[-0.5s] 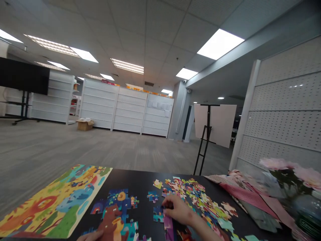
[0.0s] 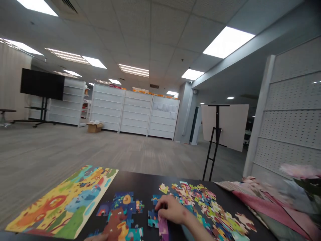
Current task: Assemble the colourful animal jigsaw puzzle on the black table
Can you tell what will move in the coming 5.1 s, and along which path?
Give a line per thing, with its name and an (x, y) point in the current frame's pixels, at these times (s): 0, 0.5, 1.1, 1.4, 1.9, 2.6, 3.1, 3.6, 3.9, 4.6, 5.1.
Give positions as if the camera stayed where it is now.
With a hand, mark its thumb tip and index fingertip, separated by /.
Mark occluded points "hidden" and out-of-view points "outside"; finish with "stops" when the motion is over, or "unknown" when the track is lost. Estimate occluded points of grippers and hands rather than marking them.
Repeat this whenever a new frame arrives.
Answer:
blue and teal puzzle piece: (153, 218) (154, 220) (158, 220) (156, 220) (153, 215) (146, 203) (148, 206) stops
dark blue puzzle piece: (155, 199) (155, 199) (155, 199) (155, 199) (155, 199) (155, 199) (155, 199) (155, 199) (153, 193) (151, 196) (150, 196)
right hand: (162, 214)/(156, 212) (166, 228)/(162, 213) (170, 230)/(167, 213) (170, 229)/(167, 213) (166, 209)/(162, 205) (150, 204)/(147, 197) (164, 188)/(159, 187) (161, 203)/(157, 194) (158, 198)/(155, 194) (156, 199)/(152, 200) (156, 198)/(152, 196)

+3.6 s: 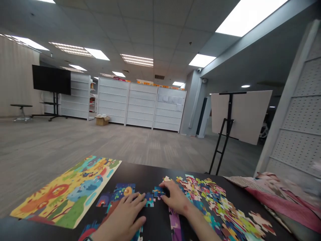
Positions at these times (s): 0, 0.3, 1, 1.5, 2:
dark blue puzzle piece: (159, 192) (157, 186) (154, 189) (153, 189) (150, 186)
right hand: (165, 198)/(160, 187) (161, 192)/(158, 187) (159, 193)/(156, 193) (159, 192)/(156, 190) (155, 188)/(151, 189)

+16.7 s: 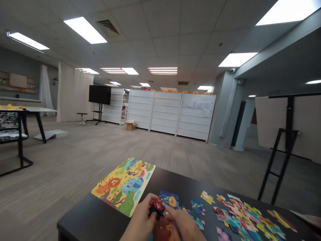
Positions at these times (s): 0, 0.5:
red and navy puzzle piece: (157, 208) (153, 203)
left hand: (154, 216)/(161, 202) (151, 208)/(152, 197)
right hand: (170, 223)/(162, 208) (184, 218)/(177, 219)

